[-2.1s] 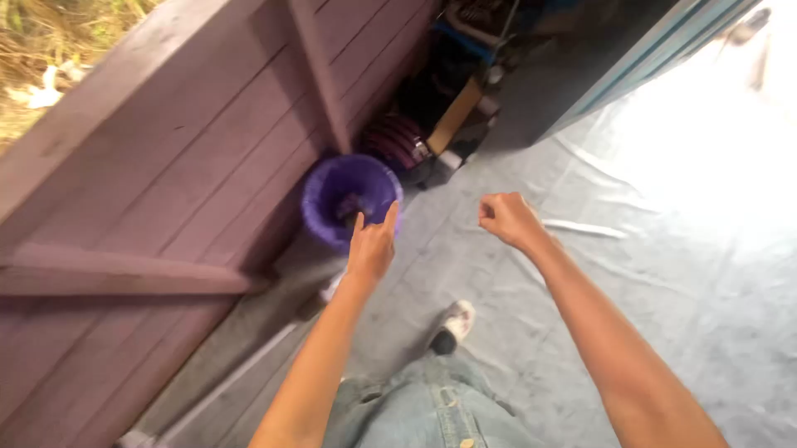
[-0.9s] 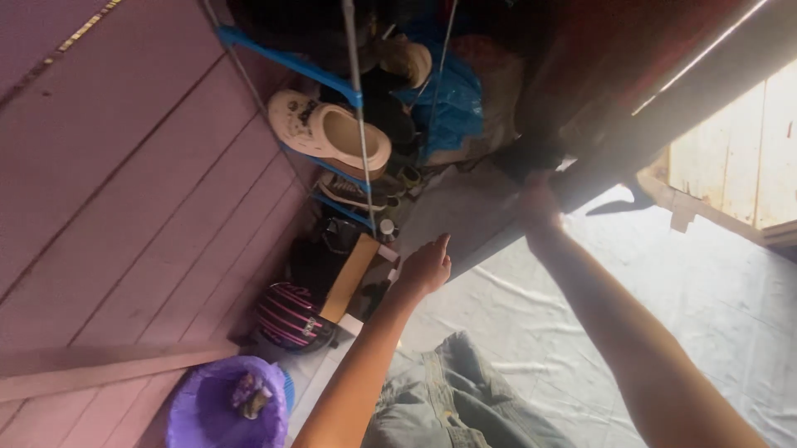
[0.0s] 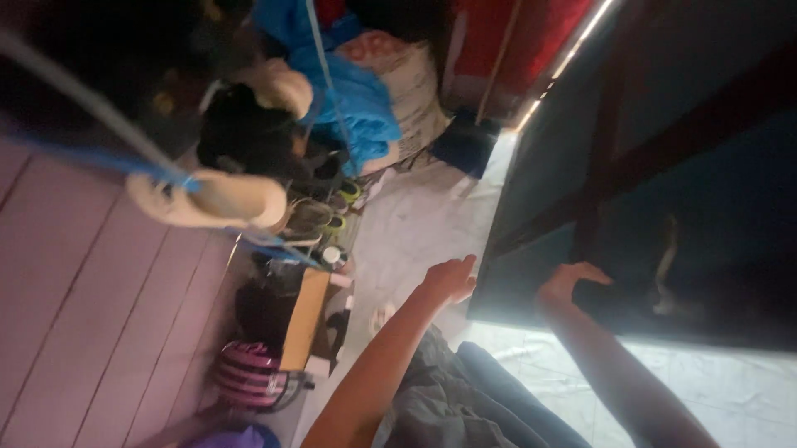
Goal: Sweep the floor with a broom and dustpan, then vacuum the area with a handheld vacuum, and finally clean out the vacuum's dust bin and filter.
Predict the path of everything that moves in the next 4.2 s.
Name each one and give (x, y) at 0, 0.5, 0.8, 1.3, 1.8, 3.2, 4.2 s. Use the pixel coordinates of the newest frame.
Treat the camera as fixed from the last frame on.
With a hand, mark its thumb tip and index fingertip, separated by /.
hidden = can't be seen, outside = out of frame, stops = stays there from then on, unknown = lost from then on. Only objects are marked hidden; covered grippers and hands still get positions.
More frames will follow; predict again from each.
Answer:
wooden door: (648, 187) (692, 178) stops
wooden-handled broom: (502, 56) (502, 56) (502, 56) (502, 56) outside (537, 188) outside
dark blue dustpan with red handle: (466, 144) (466, 144) (466, 144) (466, 144) (466, 144) (431, 312) (484, 373)
left hand: (472, 279)/(471, 258) (471, 143)/(469, 137) (472, 78)/(467, 63) (484, 31)/(475, 17) (464, 49)/(453, 32) (474, 236)/(479, 216) outside
right hand: (526, 284)/(544, 275) (503, 136)/(517, 123) (534, 37)/(556, 43) outside (519, 9)/(527, 31) (507, 214)/(507, 217) outside

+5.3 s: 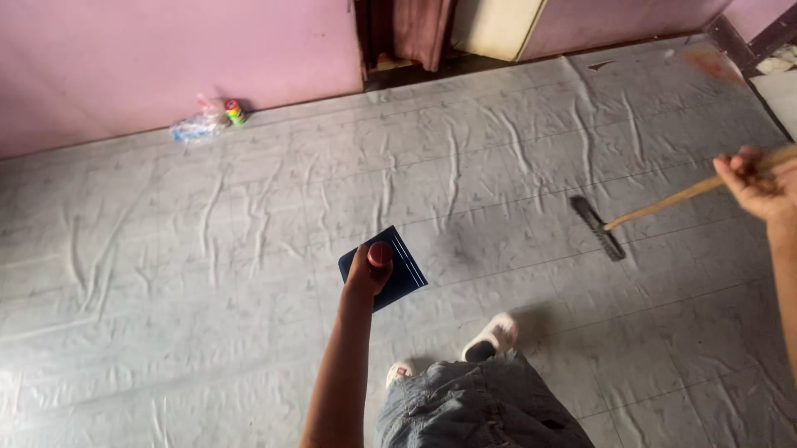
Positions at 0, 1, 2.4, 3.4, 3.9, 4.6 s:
wooden-handled broom: (704, 187) (783, 30) outside outside outside outside
dark blue dustpan with red handle: (386, 266) (547, 148) (671, 76) (719, 34) stops
left hand: (360, 242)/(376, 246) (518, 115)/(524, 126) (646, 74)/(650, 79) (705, 46)/(710, 46) (708, 53)/(713, 54) (717, 54)/(713, 57)
right hand: (766, 152)/(752, 154) outside outside outside outside outside

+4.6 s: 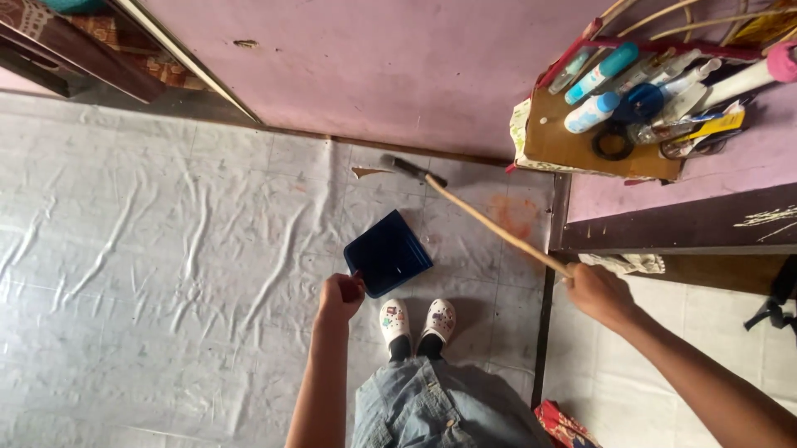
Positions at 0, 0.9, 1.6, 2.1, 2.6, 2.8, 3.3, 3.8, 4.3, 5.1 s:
wooden-handled broom: (511, 238) (586, 259) (526, 292) (619, 246) (520, 305) (579, 261) (500, 278) (498, 209) (443, 283) (462, 247)
dark blue dustpan with red handle: (386, 254) (383, 259) (381, 264) (379, 274) (379, 277) (374, 277) (362, 279) (331, 281) (321, 289) (320, 289)
left hand: (348, 277)/(354, 274) (348, 276)/(348, 273) (358, 270)/(358, 274) (341, 298)/(340, 296) (334, 291)/(338, 292) (325, 296)/(329, 297) (311, 300)/(315, 304) (285, 319)/(291, 319) (296, 306)/(295, 307) (294, 323)/(292, 318)
right hand: (565, 284)/(570, 282) (661, 308)/(660, 303) (591, 331)/(588, 329) (665, 287)/(669, 295) (593, 350)/(587, 346) (659, 317)/(651, 313) (569, 319)/(563, 305) (560, 234)/(566, 244) (519, 304)/(515, 299) (529, 275)/(531, 273)

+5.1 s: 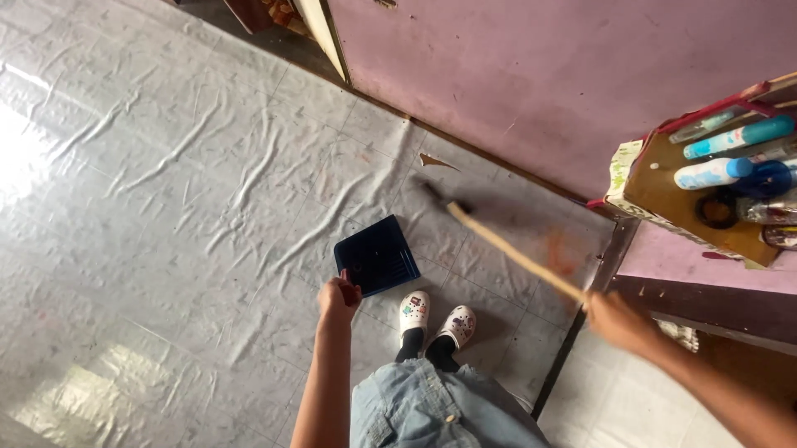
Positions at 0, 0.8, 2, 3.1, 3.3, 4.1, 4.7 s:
wooden-handled broom: (526, 263) (562, 236) (496, 269) (360, 273) (369, 225) (314, 283) (333, 153)
dark blue dustpan with red handle: (375, 258) (372, 261) (368, 268) (247, 301) (244, 297) (206, 317) (207, 313)
left hand: (343, 281)/(341, 276) (338, 278)/(337, 273) (322, 289)/(326, 288) (198, 314)/(202, 314) (191, 321)/(196, 320) (160, 339)/(162, 338) (158, 350)/(170, 347)
right hand: (589, 311)/(590, 310) (611, 277)/(615, 273) (572, 307)/(568, 306) (415, 278)/(423, 278) (433, 238)/(444, 241) (347, 283)/(361, 282) (373, 170)/(382, 164)

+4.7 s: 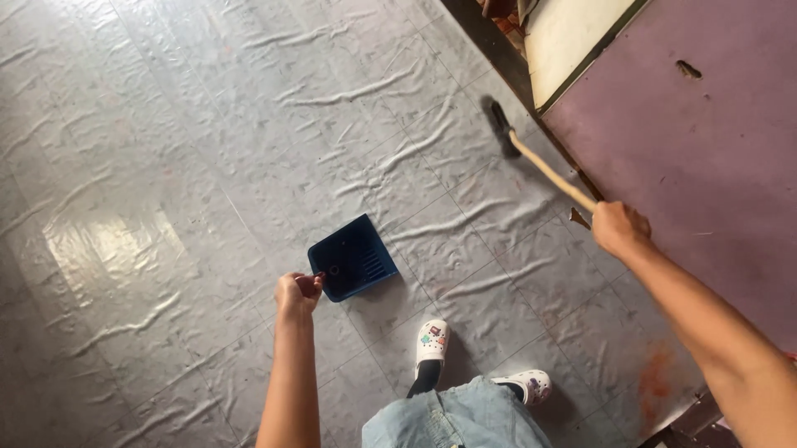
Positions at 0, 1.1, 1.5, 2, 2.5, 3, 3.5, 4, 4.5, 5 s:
wooden-handled broom: (560, 183) outside outside outside outside outside outside (600, 424) outside outside
dark blue dustpan with red handle: (351, 259) (467, 292) (505, 339) (499, 339) (475, 338) (471, 338) (473, 344) (470, 343) (428, 343) (295, 332)
left hand: (299, 270)/(308, 272) (415, 299)/(415, 297) (468, 326)/(467, 327) (463, 329)/(464, 328) (433, 325)/(434, 331) (441, 327)/(442, 329) (441, 335)/(441, 334) (440, 344)/(438, 351) (335, 342)/(338, 344) (241, 320)/(237, 324)
right hand: (597, 219)/(605, 217) outside outside outside outside outside outside outside outside outside

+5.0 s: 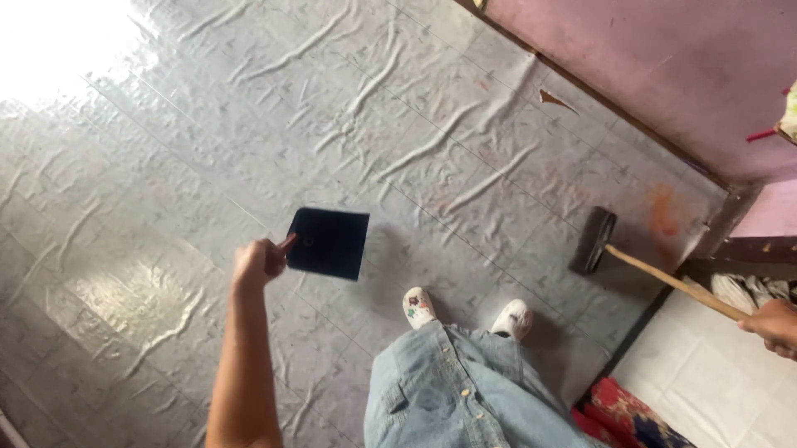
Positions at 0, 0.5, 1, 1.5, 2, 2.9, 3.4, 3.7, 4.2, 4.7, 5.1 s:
wooden-handled broom: (679, 285) (486, 262) (564, 247) (457, 246) (536, 139) (389, 135) outside (469, 46) (426, 48) outside (354, 26)
dark blue dustpan with red handle: (327, 243) (316, 237) (314, 241) (311, 240) (300, 223) (277, 181) (279, 178) (286, 153) (277, 135) (248, 72) (236, 49)
left hand: (274, 243)/(271, 247) (273, 248)/(275, 250) (271, 249)/(271, 250) (266, 248)/(271, 250) (230, 248)/(237, 250) (229, 208)/(233, 211) (222, 206)/(227, 209) (242, 194)/(247, 196) (213, 165)/(223, 164) (181, 97)/(191, 97) (185, 64)/(188, 61)
right hand: (728, 317)/(747, 331) (538, 289)/(546, 296) (638, 285)/(639, 284) (514, 269)/(519, 275) (613, 159)/(620, 162) (437, 120)/(441, 125) outside (526, 30)/(536, 30) (498, 28)/(501, 38) outside (404, 16)/(412, 25)

